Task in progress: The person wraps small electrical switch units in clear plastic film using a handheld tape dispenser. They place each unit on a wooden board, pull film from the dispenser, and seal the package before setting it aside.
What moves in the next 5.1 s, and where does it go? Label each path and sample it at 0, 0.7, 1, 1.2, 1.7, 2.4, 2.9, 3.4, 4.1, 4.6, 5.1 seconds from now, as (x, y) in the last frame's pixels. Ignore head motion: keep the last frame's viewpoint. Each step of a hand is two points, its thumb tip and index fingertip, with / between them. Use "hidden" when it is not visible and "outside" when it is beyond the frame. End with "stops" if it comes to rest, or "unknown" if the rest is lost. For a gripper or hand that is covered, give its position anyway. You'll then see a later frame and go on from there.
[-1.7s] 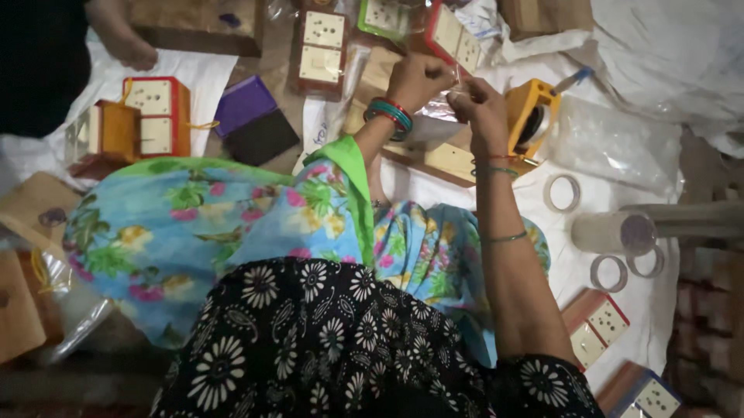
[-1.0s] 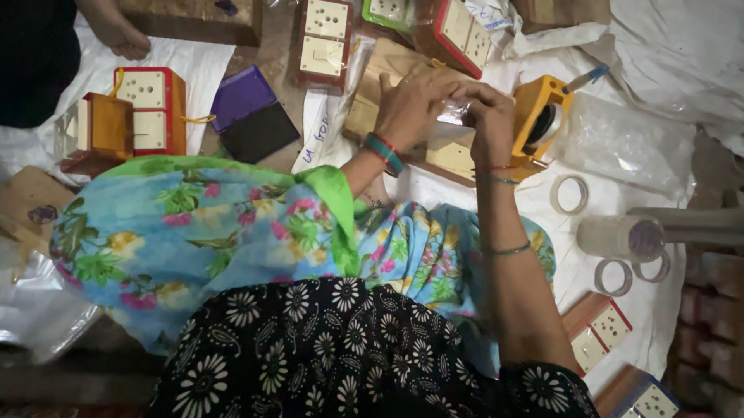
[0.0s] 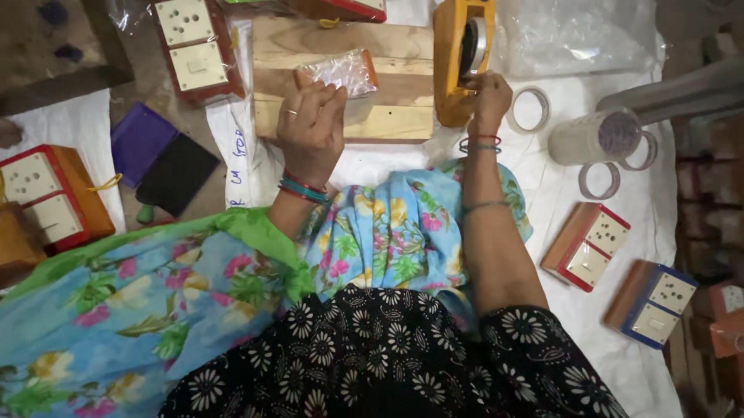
wooden switch box with green face in clear plastic wrap: (338, 77) (340, 71) (334, 76) (335, 77) (343, 80) (339, 74) (338, 71) (330, 77) (341, 76) (343, 73) (334, 98)
left hand: (341, 101)/(342, 93) (345, 103)/(345, 90) (341, 103)/(342, 92) (343, 106)/(338, 84) (352, 113)/(344, 73) (342, 104)/(351, 74) (345, 105)/(353, 73) (326, 99)/(278, 54) (340, 100)/(336, 63) (342, 112)/(303, 74) (323, 127)/(305, 78)
right hand: (488, 74)/(478, 79) (443, 109)/(445, 112) (390, 75)/(387, 71) (354, 83)/(362, 70) (365, 110)/(379, 112) (465, 80)/(462, 78) (457, 124)/(458, 123) (410, 86)/(404, 84) (353, 101)/(370, 102) (376, 137)/(382, 138) (382, 138)/(383, 139)

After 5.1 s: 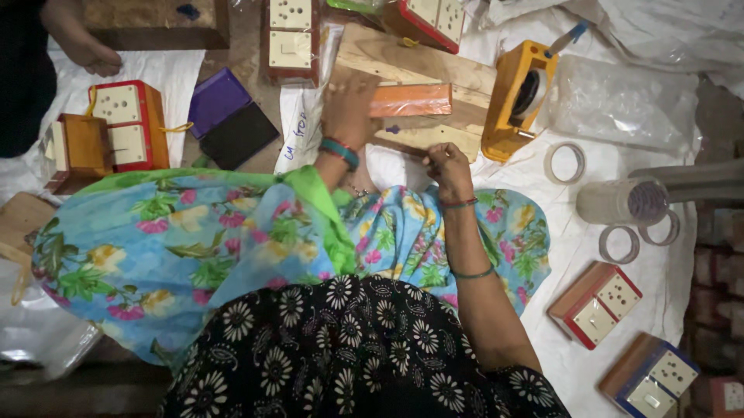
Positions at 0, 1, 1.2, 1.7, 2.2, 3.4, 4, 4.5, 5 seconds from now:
wooden switch box with green face in clear plastic wrap: (401, 101) (390, 88) (394, 93) (388, 89) (401, 94) (425, 92) (412, 100) (414, 99) (421, 92)
left hand: (384, 125)/(380, 78) (377, 68)/(362, 65) (372, 65)/(363, 60) (383, 113)/(367, 77) (382, 100)/(382, 88) (417, 108)/(406, 75) (402, 69)/(401, 60) (407, 122)/(399, 83) (417, 116)/(405, 81)
right hand: (433, 150)/(434, 151) (549, 117)/(550, 116) (530, 109)/(526, 110) (506, 134)/(499, 138) (488, 91)/(482, 87) (419, 104)/(451, 76) (414, 112)/(437, 65) (530, 101)/(531, 97) (529, 116)/(526, 117)

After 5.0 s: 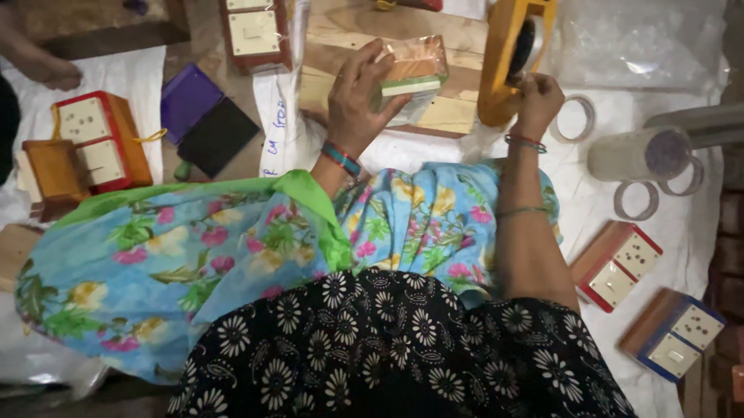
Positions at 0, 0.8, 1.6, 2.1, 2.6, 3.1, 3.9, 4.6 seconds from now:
left hand: (407, 94)/(389, 56) (388, 83)/(387, 61) (388, 86)/(388, 56) (383, 90)/(365, 49) (385, 119)/(395, 70) (397, 108)/(398, 67) (390, 112)/(382, 58) (405, 97)/(394, 47)
right hand: (531, 75)/(528, 77) (493, 63)/(491, 70) (403, 64)/(426, 32) (415, 96)/(417, 51) (467, 55)/(448, 71) (539, 52)/(534, 57) (537, 81)/(537, 88) (490, 78)/(490, 86)

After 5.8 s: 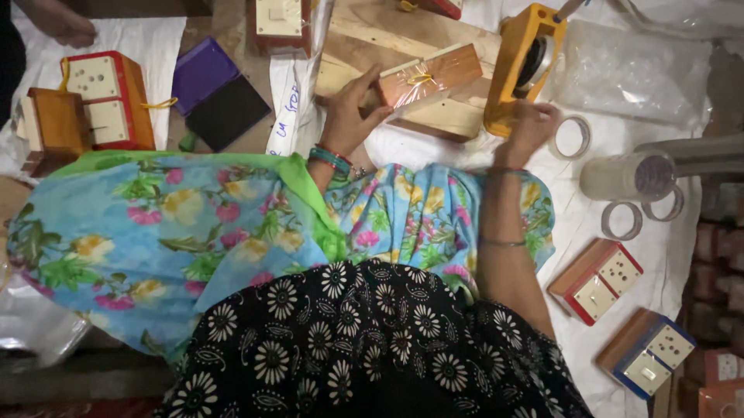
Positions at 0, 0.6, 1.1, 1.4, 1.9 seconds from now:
right hand: (524, 103)/(533, 105) (556, 89)/(554, 94) (523, 115)/(519, 124) (498, 103)/(498, 110) (405, 89)/(423, 87)

